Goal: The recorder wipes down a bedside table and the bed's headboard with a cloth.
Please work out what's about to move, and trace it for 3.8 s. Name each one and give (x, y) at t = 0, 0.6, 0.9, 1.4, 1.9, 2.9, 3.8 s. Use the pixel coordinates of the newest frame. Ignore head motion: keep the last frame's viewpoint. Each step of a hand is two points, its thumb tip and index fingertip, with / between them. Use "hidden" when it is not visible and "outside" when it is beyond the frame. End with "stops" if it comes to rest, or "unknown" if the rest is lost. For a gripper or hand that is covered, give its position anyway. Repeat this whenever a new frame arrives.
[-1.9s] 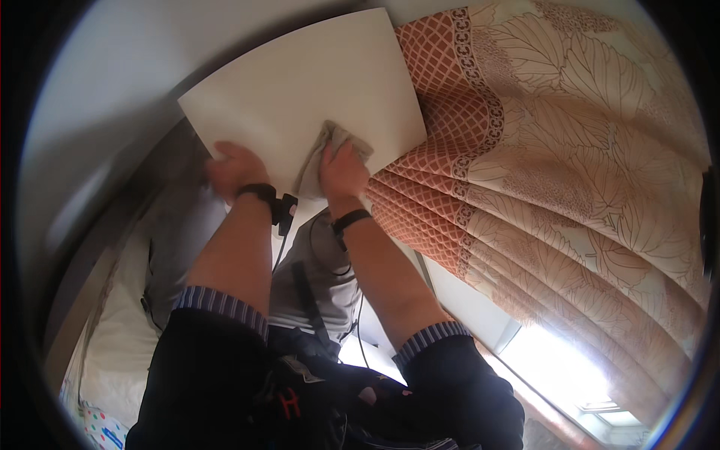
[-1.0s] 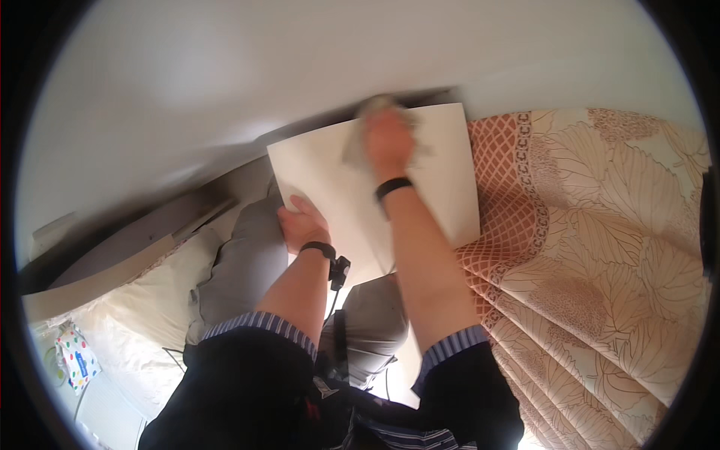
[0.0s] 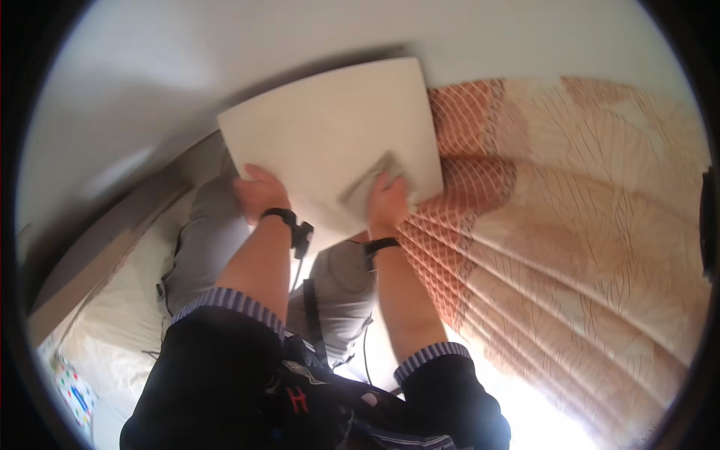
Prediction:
gray cleaning cloth: (377, 186) (346, 214) (353, 173) (249, 140) (372, 160) (277, 217) (360, 177)
left hand: (251, 161)/(248, 178) (254, 162)/(251, 175) (254, 160)/(250, 174) (250, 169)/(250, 179) (239, 153)/(240, 165) (236, 245)/(212, 263) (242, 232)/(213, 257)
right hand: (385, 168)/(393, 177) (338, 199)/(349, 210) (356, 152)/(366, 165) (232, 154)/(249, 139) (371, 142)/(378, 149) (268, 205)/(274, 196) (381, 172)/(385, 172)

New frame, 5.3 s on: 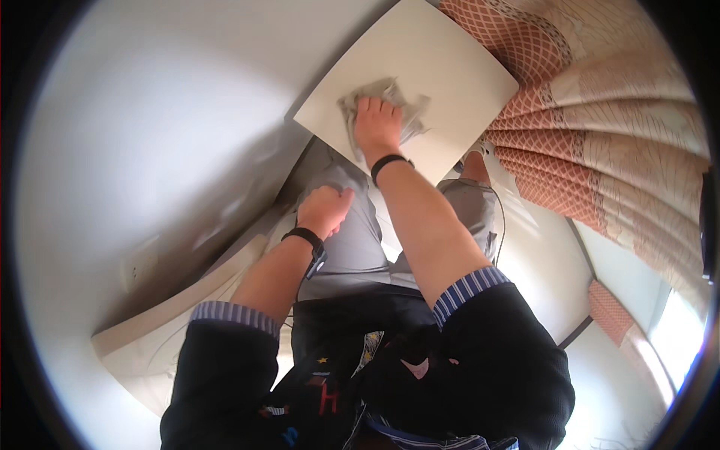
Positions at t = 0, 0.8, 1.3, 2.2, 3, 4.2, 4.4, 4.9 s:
gray cleaning cloth: (382, 112) (422, 161) (459, 65) (412, 178) (457, 59) (410, 208) (415, 190) (449, 134)
right hand: (369, 108)/(372, 99) (424, 148)/(435, 143) (456, 42)/(471, 48) (404, 163)/(421, 159) (456, 41)/(474, 50) (412, 205)/(418, 201) (416, 186)/(425, 182) (455, 116)/(461, 118)

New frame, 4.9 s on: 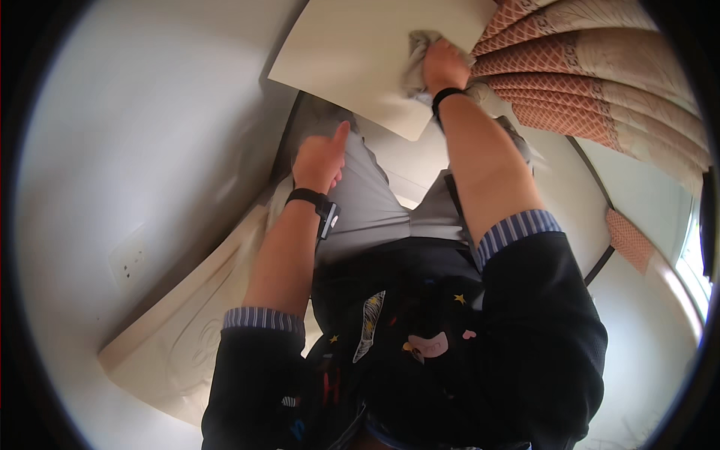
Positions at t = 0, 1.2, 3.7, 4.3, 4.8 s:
gray cleaning cloth: (430, 64) (523, 111) (560, 55) (137, 395) (148, 343)
left hand: (345, 125)/(338, 165) (329, 162)/(332, 172) (164, 416)/(162, 423) (189, 403)/(182, 408) (195, 404)/(187, 406)
right hand: (431, 46)/(438, 47) (557, 118)/(545, 95) (682, 102)/outside (143, 386)/(131, 390) (147, 332)/(129, 347)

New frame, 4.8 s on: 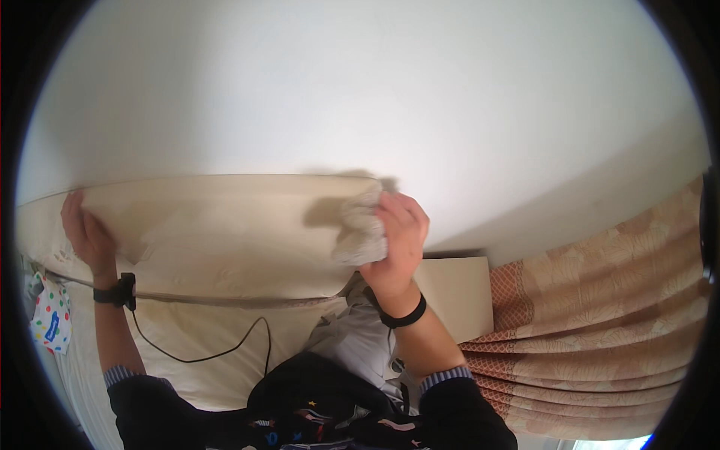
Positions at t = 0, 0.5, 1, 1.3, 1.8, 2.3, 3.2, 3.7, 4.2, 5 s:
gray cleaning cloth: (363, 229) (431, 229) (411, 203) (434, 209) (427, 205) (375, 204) (306, 202) (297, 293) (330, 196) (427, 223)
left hand: (84, 209)/(79, 189) (77, 213)/(72, 196) (81, 205)/(73, 187) (85, 213)/(75, 191) (87, 215)/(79, 192) (87, 193)/(81, 176) (88, 183)/(83, 169) (87, 183)/(83, 169) (86, 185)/(82, 167) (83, 179)/(79, 163)
right hand: (362, 228)/(372, 208) (423, 227)/(442, 211) (382, 199)/(419, 177) (403, 204)/(446, 184) (391, 200)/(433, 180) (351, 205)/(387, 182) (290, 245)/(263, 201) (293, 304)/(278, 293) (302, 238)/(288, 192) (431, 223)/(448, 198)

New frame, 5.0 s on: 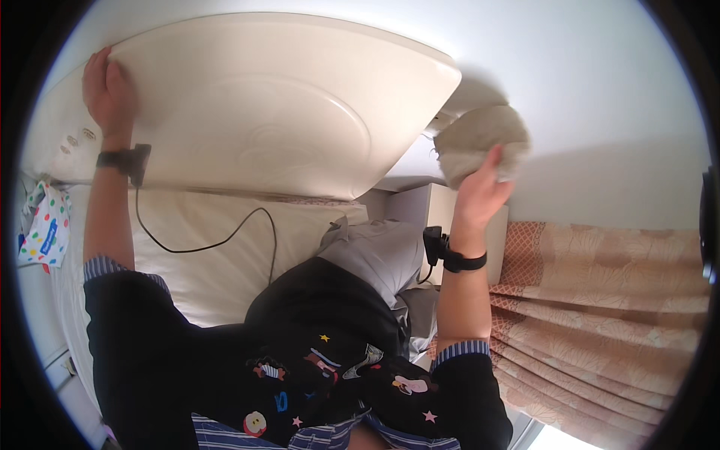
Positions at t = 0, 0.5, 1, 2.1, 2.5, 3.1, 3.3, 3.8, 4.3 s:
gray cleaning cloth: (481, 144) (370, 177) (351, 200) (437, 257) (410, 239) (410, 247) (406, 241) (400, 237) (352, 229)
left hand: (111, 58)/(110, 43) (108, 63)/(108, 45) (111, 59)/(111, 43) (393, 191)/(407, 188) (389, 210)/(386, 200) (392, 267)/(391, 263) (394, 280)/(393, 267) (373, 257)/(373, 243) (324, 230)/(322, 224)
right hand: (486, 144)/(506, 127) (361, 189)/(358, 163) (378, 181)/(361, 175) (477, 286)/(455, 227) (439, 260)/(423, 217) (445, 243)/(415, 216) (442, 242)/(416, 219) (428, 239)/(409, 216) (369, 226)/(354, 253)

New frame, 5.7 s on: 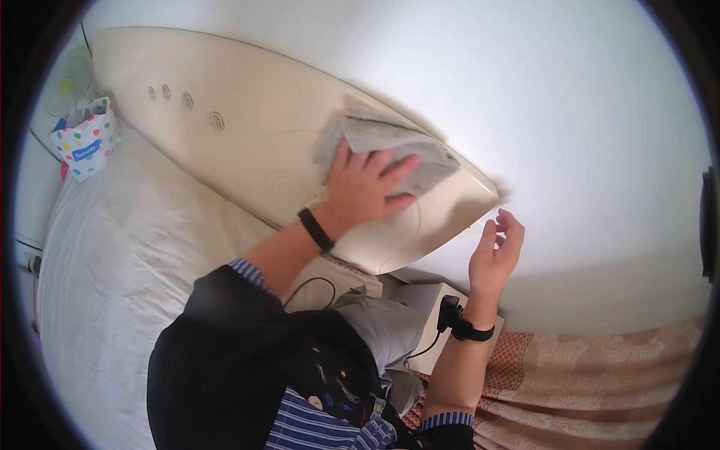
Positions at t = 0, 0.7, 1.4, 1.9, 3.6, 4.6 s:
gray cleaning cloth: (382, 152) (246, 102) (326, 145) (201, 88) (297, 232) (334, 203)
left hand: (407, 191)/(410, 154) (276, 107)/(250, 83) (342, 185)/(352, 158) (219, 84)/(191, 73) (289, 205)/(303, 201) (350, 227)/(354, 205)
right hand: (490, 220)/(499, 210) (460, 163)/(462, 174) (466, 156)/(467, 168) (469, 155)/(468, 174) (469, 151)/(473, 166) (464, 145)/(465, 159)

